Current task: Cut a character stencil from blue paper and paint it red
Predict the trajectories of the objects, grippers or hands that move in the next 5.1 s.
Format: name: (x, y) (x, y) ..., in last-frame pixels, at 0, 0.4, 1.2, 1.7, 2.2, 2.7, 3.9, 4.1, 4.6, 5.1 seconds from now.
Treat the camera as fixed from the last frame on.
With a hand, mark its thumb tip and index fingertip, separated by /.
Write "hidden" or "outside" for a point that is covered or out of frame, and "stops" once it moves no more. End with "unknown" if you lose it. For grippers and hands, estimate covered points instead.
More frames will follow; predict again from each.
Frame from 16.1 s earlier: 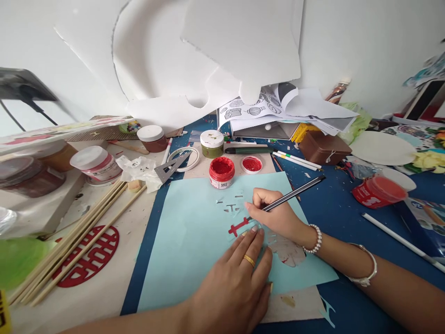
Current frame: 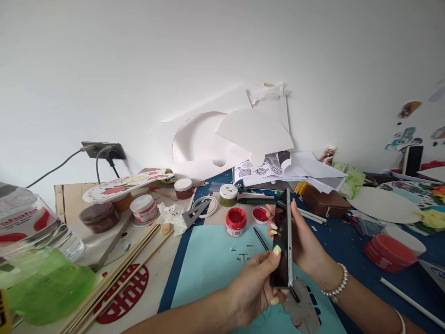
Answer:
smartphone in grey case: (283, 238) (281, 237) (285, 246) (286, 241) (283, 237) (283, 236) (291, 250) (291, 250) (287, 246) (285, 243)
left hand: (281, 247)/(282, 263) (279, 241)/(280, 259) (279, 241)/(280, 236) (306, 306)/(289, 234) (299, 292)/(285, 234) (297, 293)/(284, 234) (307, 315)/(293, 247) (307, 315)/(292, 247) (306, 298)/(287, 240) (307, 297)/(287, 239)
right hand: (287, 203)/(275, 208) (283, 215)/(267, 212) (293, 208)/(261, 213) (289, 204)/(267, 220) (284, 231)/(273, 216) (291, 249)/(273, 215) (286, 221)/(284, 229) (287, 219)/(281, 224) (288, 229)/(280, 228) (284, 225)/(275, 227)

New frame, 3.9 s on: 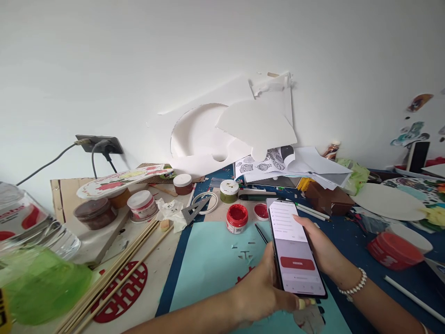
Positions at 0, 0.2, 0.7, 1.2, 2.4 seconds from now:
smartphone in grey case: (295, 249) (294, 248) (290, 244) (289, 241) (283, 232)
left hand: (313, 318)/(297, 246) (313, 318)/(296, 246) (312, 300)/(290, 238) (314, 299)/(290, 237) (307, 284)/(296, 235)
right hand: (289, 218)/(287, 226) (290, 216)/(284, 222) (291, 227)/(282, 225) (288, 222)/(278, 224) (278, 253)/(283, 217)

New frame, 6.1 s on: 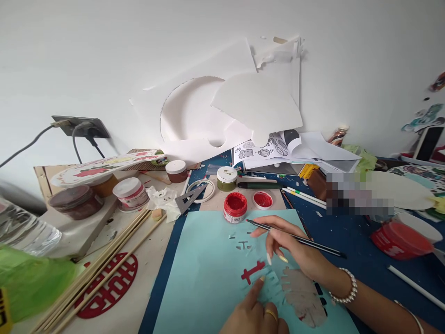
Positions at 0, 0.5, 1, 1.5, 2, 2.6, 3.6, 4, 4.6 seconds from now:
thin black paintbrush: (296, 238) (298, 243) (300, 244) stops
right hand: (271, 229)/(259, 229) (263, 247)/(280, 255) (264, 248)/(280, 256) (264, 252)/(280, 257) stops

